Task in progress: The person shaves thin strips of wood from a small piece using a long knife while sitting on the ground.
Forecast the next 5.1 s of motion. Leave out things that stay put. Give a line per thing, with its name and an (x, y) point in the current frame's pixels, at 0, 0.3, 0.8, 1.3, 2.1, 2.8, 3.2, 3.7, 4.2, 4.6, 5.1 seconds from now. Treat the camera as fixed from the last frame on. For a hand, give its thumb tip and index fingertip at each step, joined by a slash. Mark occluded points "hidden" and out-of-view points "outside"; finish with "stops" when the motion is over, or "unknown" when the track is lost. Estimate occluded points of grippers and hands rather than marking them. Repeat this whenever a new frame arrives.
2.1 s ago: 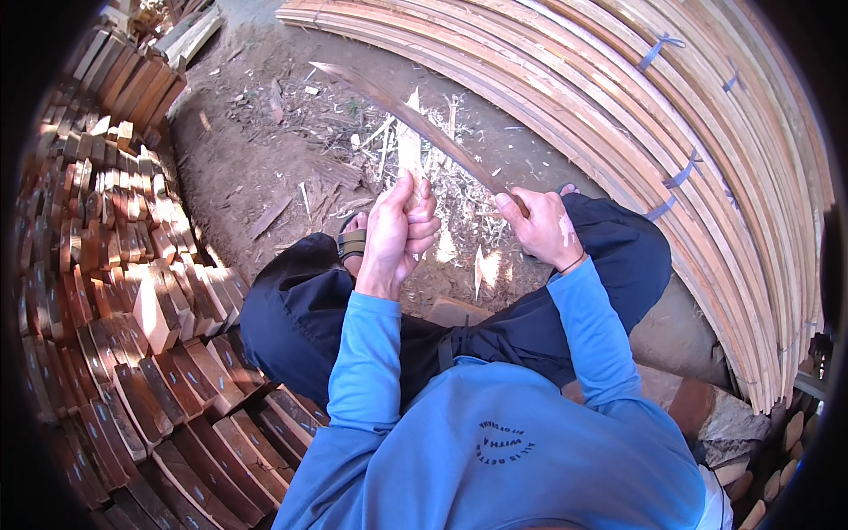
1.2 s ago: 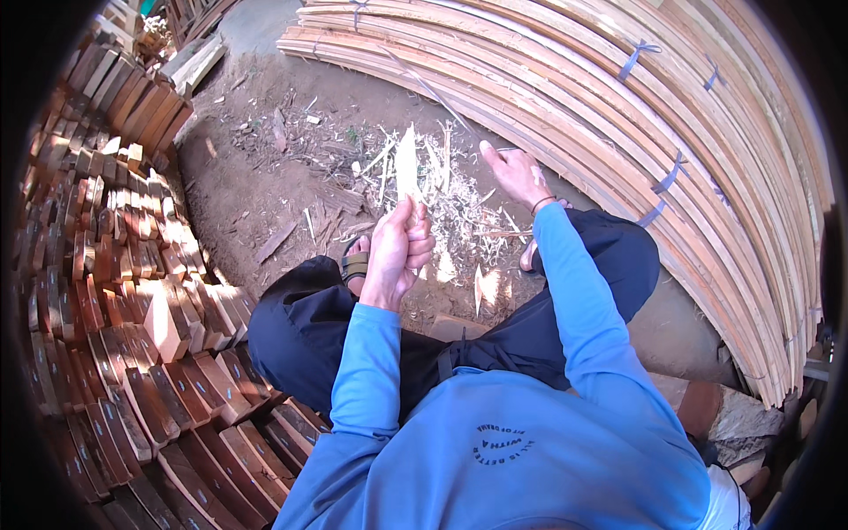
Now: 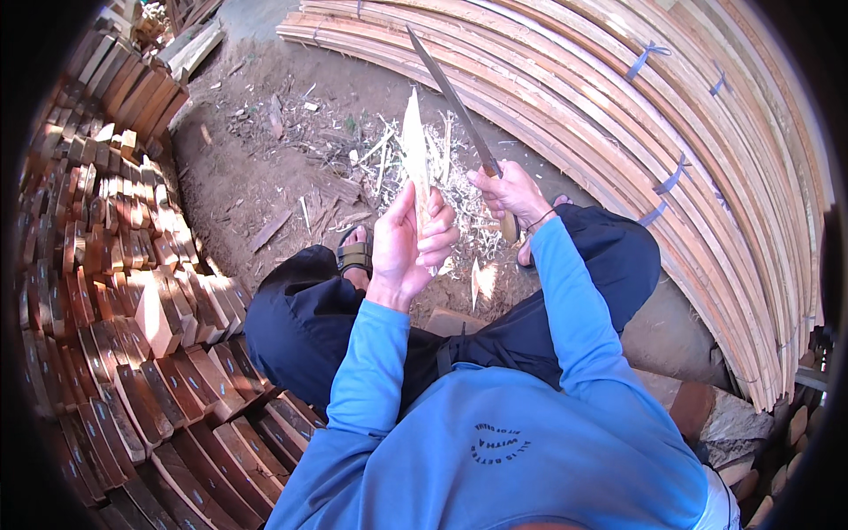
long machete knife: (464, 119) (495, 92) (432, 149) (435, 150) (437, 162) (437, 162) (425, 144) (454, 127) (472, 108) (435, 163) (476, 114)
small pale pointed wood piece: (417, 162) (397, 163) (398, 168) (400, 168) (402, 174) (413, 171) (417, 173) (427, 177) (459, 183) (419, 176) (422, 173)
left hand: (407, 182)/(430, 208) (384, 176)/(414, 184) (403, 178)/(422, 193) (401, 178)/(419, 186) (400, 186)/(408, 208) (409, 183)/(417, 206) (418, 186)/(416, 205) (426, 191)/(431, 213) (454, 199)/(451, 227) (418, 192)/(428, 215) (420, 195)/(417, 212)
right hand: (468, 172)/(484, 188) (496, 177)/(515, 193) (526, 204)/(535, 196) (522, 202)/(536, 193) (519, 218)/(529, 218) (517, 216)/(525, 211) (514, 201)/(513, 196) (513, 192)/(519, 190) (513, 177)/(518, 178) (516, 216)/(522, 216) (510, 183)/(522, 188)

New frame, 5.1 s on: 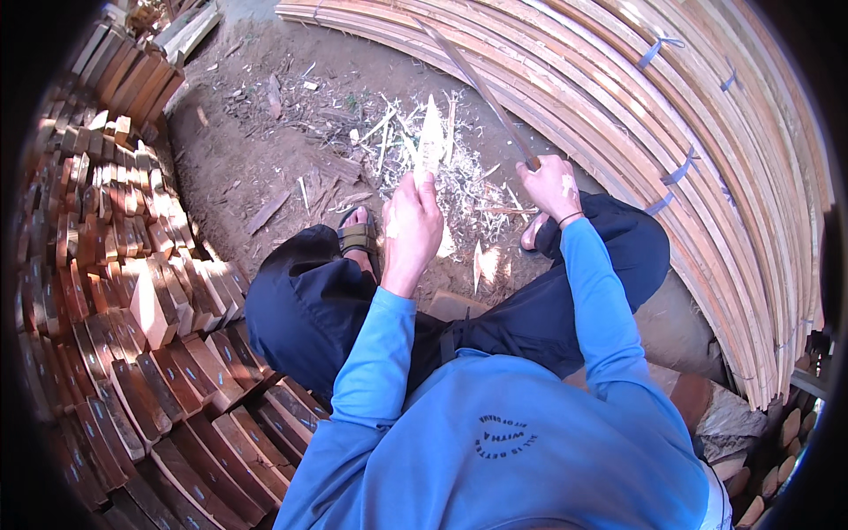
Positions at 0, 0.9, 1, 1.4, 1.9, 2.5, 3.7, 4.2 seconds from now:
long machete knife: (485, 94) (462, 115) (452, 136) (431, 150) (448, 133) (432, 123) (454, 114) (467, 100)
small pale pointed wood piece: (428, 154) (410, 158) (405, 162) (406, 163) (413, 161) (416, 156) (427, 154) (432, 148)
left hand: (426, 176)/(422, 193) (413, 180)/(400, 188) (412, 180)/(399, 187) (408, 185)/(397, 190) (415, 178)/(404, 192) (418, 172)/(408, 188) (425, 174)/(414, 191) (428, 179)/(415, 191)
right hand: (518, 167)/(529, 172) (503, 188)/(519, 195) (508, 199)/(523, 206) (503, 206)/(519, 209) (501, 201)/(521, 210) (495, 188)/(507, 190) (504, 184)/(524, 197) (504, 170)/(526, 182)

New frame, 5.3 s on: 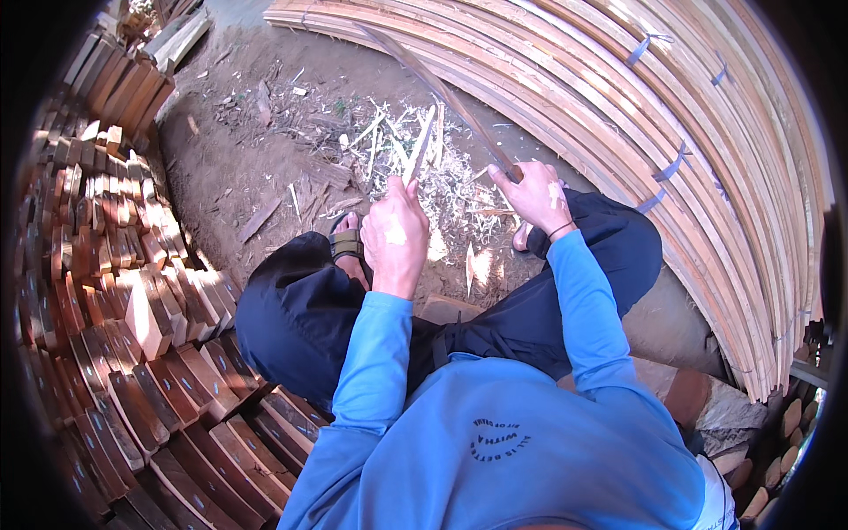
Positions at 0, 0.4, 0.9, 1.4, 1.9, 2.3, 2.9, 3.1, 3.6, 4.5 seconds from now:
long machete knife: (450, 99) (452, 108) (447, 121) (435, 144) (421, 129) (428, 115) (426, 146) (423, 132) (444, 116) (427, 138)
left hand: (413, 185)/(401, 196) (416, 187)/(402, 196) (410, 185)/(402, 201) (409, 183)/(400, 200) (414, 178)/(406, 193) (423, 182)/(415, 197) (419, 178)/(422, 203) (425, 178)/(422, 204) (418, 176)/(426, 202) (412, 175)/(417, 203)
right hand: (488, 171)/(511, 181) (497, 171)/(521, 184) (495, 189)/(520, 207) (493, 207)/(519, 217) (488, 191)/(508, 202) (482, 178)/(502, 183) (506, 204)/(519, 206) (508, 199)/(510, 194) (500, 187)/(518, 191) (509, 192)/(520, 198)

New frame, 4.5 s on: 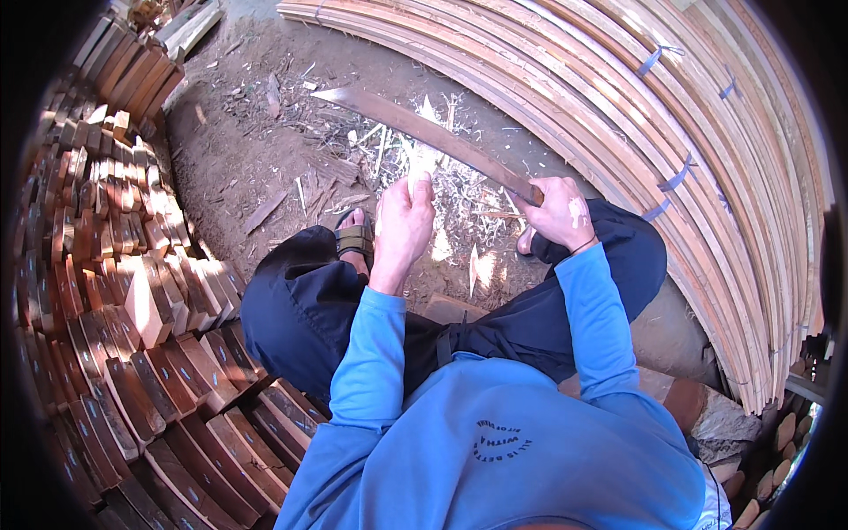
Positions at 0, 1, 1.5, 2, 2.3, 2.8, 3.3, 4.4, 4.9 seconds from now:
long machete knife: (440, 138) (476, 78) (437, 139) (489, 77) (463, 101) (439, 120) (450, 128) (466, 98) (451, 114)
small pale pointed wood piece: (423, 156) (463, 179) (426, 158) (460, 162) (430, 159) (430, 172) (426, 161) (451, 167) (428, 164)
left hand: (424, 174)/(427, 202) (452, 203)/(448, 232) (421, 175)/(430, 202) (448, 181)/(454, 216) (418, 169)/(430, 206) (418, 172)/(429, 214) (414, 167)/(424, 207) (443, 186)/(432, 227) (415, 170)/(426, 212)
right hand: (518, 196)/(528, 202) (508, 145)/(516, 152) (513, 206)/(522, 209) (513, 161)/(527, 175) (514, 186)/(527, 195) (506, 199)/(518, 209) (517, 201)/(535, 213) (510, 177)/(522, 187) (519, 194)/(529, 202)

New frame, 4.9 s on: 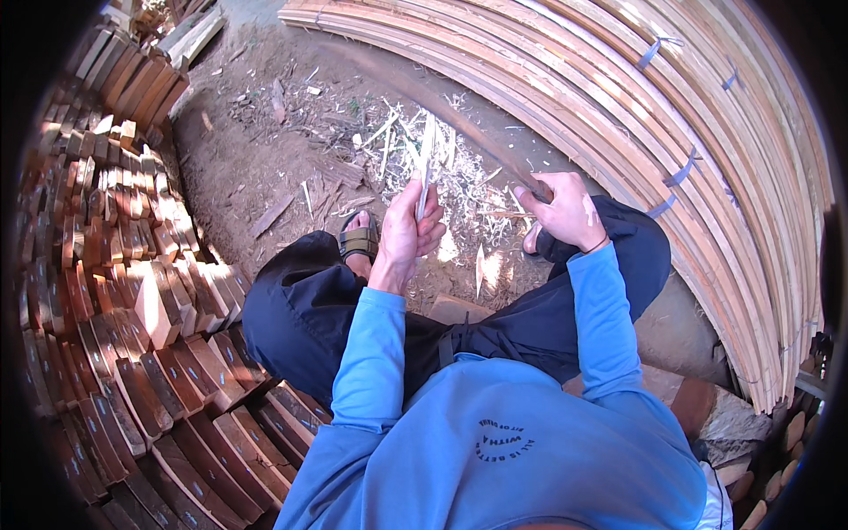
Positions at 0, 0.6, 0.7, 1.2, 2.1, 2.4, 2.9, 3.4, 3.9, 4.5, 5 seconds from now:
long machete knife: (448, 115) (443, 92) (458, 84) (443, 101) (420, 146) (452, 95) (421, 121) (461, 122) (468, 108) (438, 146) (458, 112)
small pale pointed wood piece: (425, 166) (448, 166) (445, 162) (444, 175) (416, 178) (437, 176) (435, 188) (426, 164) (435, 163) (425, 171) (407, 165)
left hand: (412, 172)/(424, 213) (435, 183)/(432, 224) (433, 181)/(434, 220) (433, 178)/(441, 219) (404, 168)/(419, 211) (429, 174)/(440, 219) (423, 176)/(434, 220) (429, 179)/(438, 205) (438, 184)/(435, 195) (425, 196)/(416, 203) (411, 192)/(401, 196)
right hand: (518, 192)/(529, 201) (506, 173)/(514, 175) (506, 168)/(514, 172) (500, 187)/(510, 191) (497, 201)/(510, 209) (495, 179)/(504, 180) (494, 192)/(503, 197) (508, 202)/(517, 206) (506, 179)/(520, 185) (503, 210)/(508, 212) (495, 194)/(505, 202)

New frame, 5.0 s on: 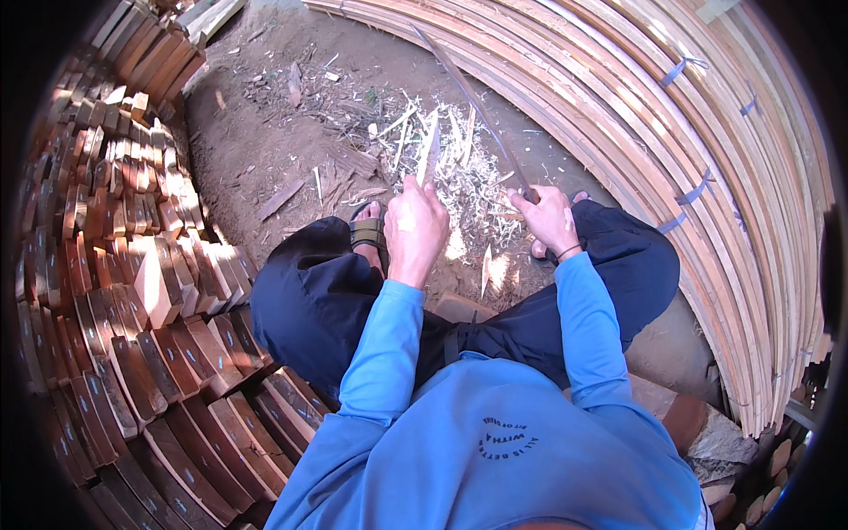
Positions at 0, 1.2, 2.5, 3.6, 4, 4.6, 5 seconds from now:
long machete knife: (481, 110) (456, 158) (450, 152) (452, 130) (504, 102) (462, 130) (477, 110)
small pale pointed wood piece: (427, 159) (416, 168) (432, 159) (449, 163) stops
left hand: (429, 187)/(418, 190) (417, 174)/(417, 191) (433, 171)/(428, 179) (450, 178)/(442, 185) stops
right hand: (512, 196)/(521, 205) (511, 226)/(530, 232) (504, 220)/(518, 227) (493, 195)/(507, 205) (513, 165)/(521, 182) (501, 202)/(514, 214) (504, 189)/(516, 196)

